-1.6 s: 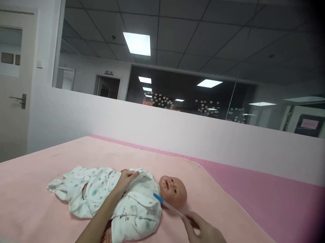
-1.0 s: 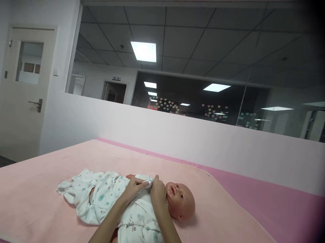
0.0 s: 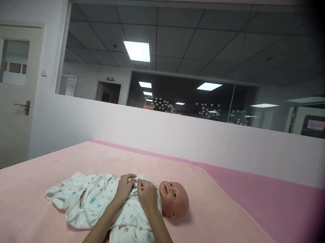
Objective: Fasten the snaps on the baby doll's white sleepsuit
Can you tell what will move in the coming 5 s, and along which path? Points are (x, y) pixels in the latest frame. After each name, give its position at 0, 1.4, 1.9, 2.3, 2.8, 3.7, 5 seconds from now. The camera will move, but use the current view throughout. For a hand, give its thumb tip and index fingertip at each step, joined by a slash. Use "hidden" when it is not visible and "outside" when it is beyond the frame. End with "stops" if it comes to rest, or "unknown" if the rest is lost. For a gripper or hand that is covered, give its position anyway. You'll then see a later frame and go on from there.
left hand: (134, 177)/(136, 177) (138, 183)/(133, 187) stops
right hand: (141, 179)/(138, 188) (181, 182)/(180, 177) (180, 186)/(175, 180) (180, 187)/(173, 187) (179, 187)/(174, 188) (180, 185)/(176, 179) (181, 185)/(177, 181)

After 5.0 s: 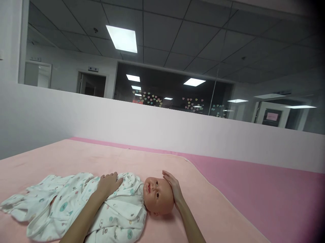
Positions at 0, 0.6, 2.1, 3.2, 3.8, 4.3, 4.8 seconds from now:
clear stick thermometer with blue cap: hidden hidden hidden (139, 176) (172, 215) (174, 231) (174, 231)
left hand: (121, 178)/(117, 181) (121, 178)/(117, 180) (130, 176)/(133, 175) (124, 174)/(126, 173) (140, 190)/(142, 189) (138, 185)/(139, 185) (138, 182)/(138, 185)
right hand: (165, 176)/(162, 172) (165, 176)/(161, 174) (134, 180)/(130, 180) unknown

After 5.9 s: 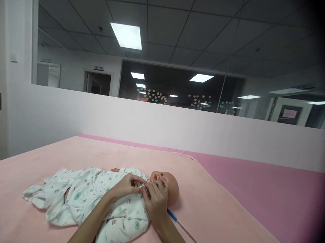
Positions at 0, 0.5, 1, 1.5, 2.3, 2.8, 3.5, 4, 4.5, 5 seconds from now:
left hand: (144, 191)/(148, 184) (142, 185)/(147, 184) (138, 184)/(141, 187) (138, 184)/(142, 181) (134, 183)/(135, 184) (129, 187)/(131, 184) (127, 188)/(127, 190) (128, 182)/(128, 184) (128, 188)/(129, 185) (126, 186)/(130, 181)
right hand: (146, 187)/(144, 189) (145, 187)/(142, 184) (145, 189)/(140, 189) (146, 188)/(142, 186) (144, 190)/(144, 194) (131, 187)/(130, 188) (130, 190)/(131, 192) (129, 188)/(128, 188) (132, 185)/(130, 184) (134, 185)/(131, 186)

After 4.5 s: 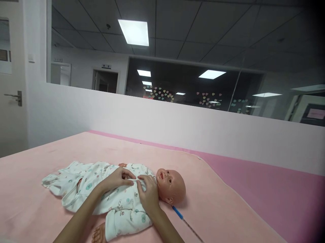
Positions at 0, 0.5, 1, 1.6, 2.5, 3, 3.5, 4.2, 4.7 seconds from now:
left hand: (135, 183)/(136, 181) (134, 181)/(137, 177) (133, 186)/(136, 182) (134, 185)/(137, 182) (132, 187)/(133, 181) (133, 182)/(136, 178) (133, 180)/(137, 179) (132, 181)/(136, 181) (129, 171)/(130, 171)
right hand: (139, 181)/(137, 180) (140, 181)/(138, 181) (140, 184)/(137, 186) (140, 184)/(136, 185) (139, 184)/(136, 185) (136, 185)/(135, 183) (135, 186)/(134, 181) (135, 184)/(134, 183) (125, 186)/(121, 183)

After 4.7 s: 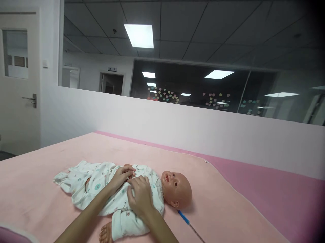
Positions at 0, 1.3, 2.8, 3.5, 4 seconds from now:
left hand: (134, 172)/(135, 172) (124, 183)/(131, 171) (124, 187)/(133, 167) stops

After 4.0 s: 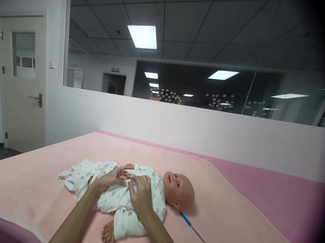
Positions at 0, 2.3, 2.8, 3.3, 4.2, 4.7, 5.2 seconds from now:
clear stick thermometer with blue cap: (194, 229) hidden (196, 181) (156, 174) (203, 189) (202, 192) (203, 186)
white patterned baby sleepsuit: (117, 193) (114, 185) stops
right hand: (131, 182)/(129, 180) (180, 176)/(176, 180) (199, 163)/(179, 175) (150, 166)/(141, 166) (204, 186)/(199, 185) (203, 184)/(197, 185) (203, 181)/(200, 185)

